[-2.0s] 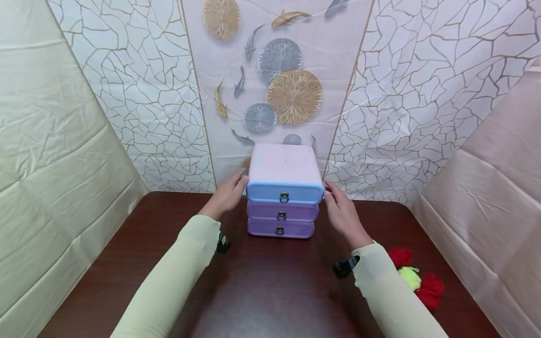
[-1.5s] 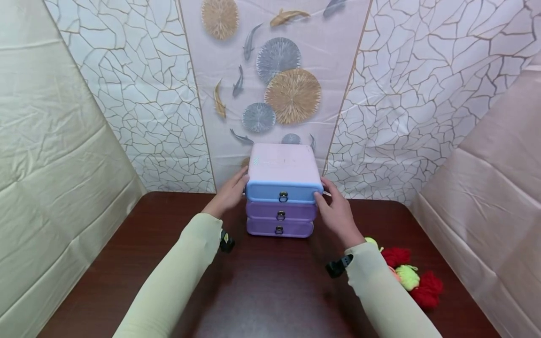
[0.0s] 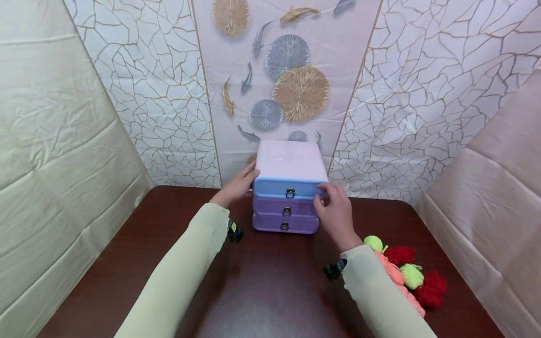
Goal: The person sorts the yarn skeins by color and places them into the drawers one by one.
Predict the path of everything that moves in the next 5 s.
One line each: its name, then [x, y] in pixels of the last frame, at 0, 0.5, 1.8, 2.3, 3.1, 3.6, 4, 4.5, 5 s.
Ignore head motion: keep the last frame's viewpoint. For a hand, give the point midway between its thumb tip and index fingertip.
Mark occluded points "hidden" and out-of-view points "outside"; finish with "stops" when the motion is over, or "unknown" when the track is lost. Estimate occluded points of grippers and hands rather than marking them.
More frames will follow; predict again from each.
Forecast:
blue plastic drawer: [291, 189] [291, 189] [290, 188] [291, 188] [291, 191] [292, 193] [292, 196] [293, 199] [293, 202]
right hand: [321, 191] [303, 196] [291, 196] [292, 198] [293, 201] [293, 204] [293, 207] [294, 212] [294, 216]

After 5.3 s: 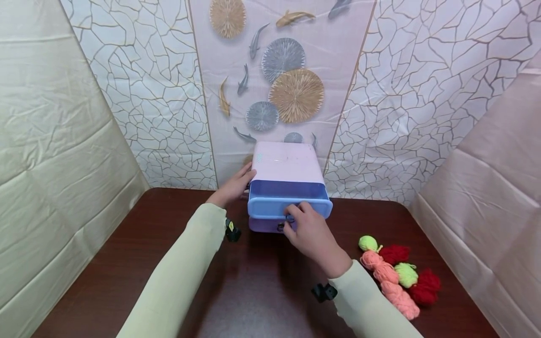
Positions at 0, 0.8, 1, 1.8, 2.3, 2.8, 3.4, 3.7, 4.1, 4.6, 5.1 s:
right hand: [291, 219] [290, 224] [290, 225] [297, 233] [308, 239] [320, 245] [335, 246] [338, 247] [347, 250] [359, 254] [369, 253]

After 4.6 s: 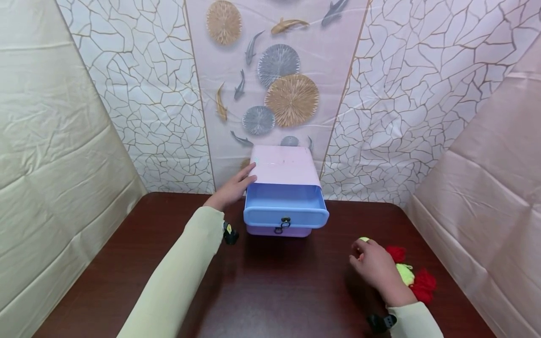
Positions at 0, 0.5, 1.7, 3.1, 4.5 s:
coral yarn skein: [377, 267] [377, 267] [370, 267] [363, 241] [352, 212]
right hand: [355, 255] [365, 254] [372, 262] [366, 235] [356, 209]

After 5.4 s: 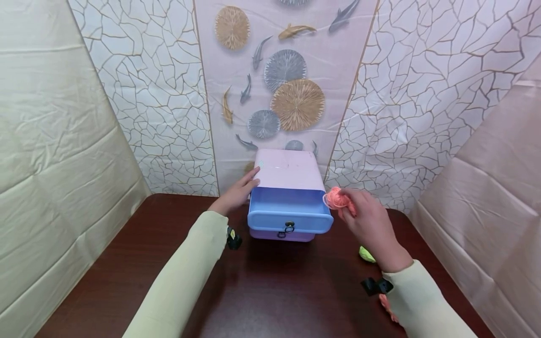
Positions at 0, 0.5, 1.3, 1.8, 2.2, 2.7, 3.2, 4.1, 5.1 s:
coral yarn skein: [341, 201] [334, 197] [319, 194] [311, 195] [303, 209] stops
right hand: [346, 201] [339, 197] [325, 193] [317, 194] [315, 197] [324, 197] [333, 200] [347, 208] [361, 227]

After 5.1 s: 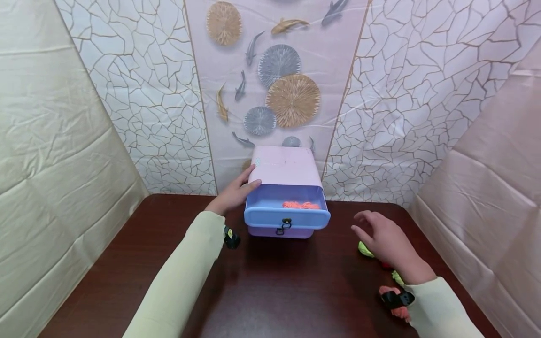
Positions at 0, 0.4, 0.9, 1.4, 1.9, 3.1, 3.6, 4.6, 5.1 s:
coral yarn skein: [396, 302] [396, 302] [396, 302] [396, 302] [396, 302] [400, 305] [399, 303] [382, 265] [376, 251]
right hand: [358, 223] [362, 234] [365, 248] [371, 257] [378, 270] [391, 295] [396, 296] [376, 259] [370, 247]

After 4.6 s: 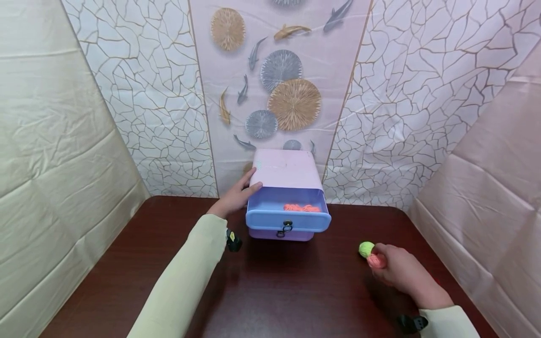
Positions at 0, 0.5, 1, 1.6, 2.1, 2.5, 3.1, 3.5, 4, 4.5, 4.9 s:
coral yarn skein: [383, 267] [376, 253] [369, 242] [361, 231] [355, 220] [349, 212] [338, 204] [329, 199] [319, 196] [302, 198] [287, 201]
right hand: [376, 262] [371, 249] [364, 238] [357, 226] [351, 216] [344, 209] [334, 201] [326, 197] [317, 195] [310, 196] [311, 200]

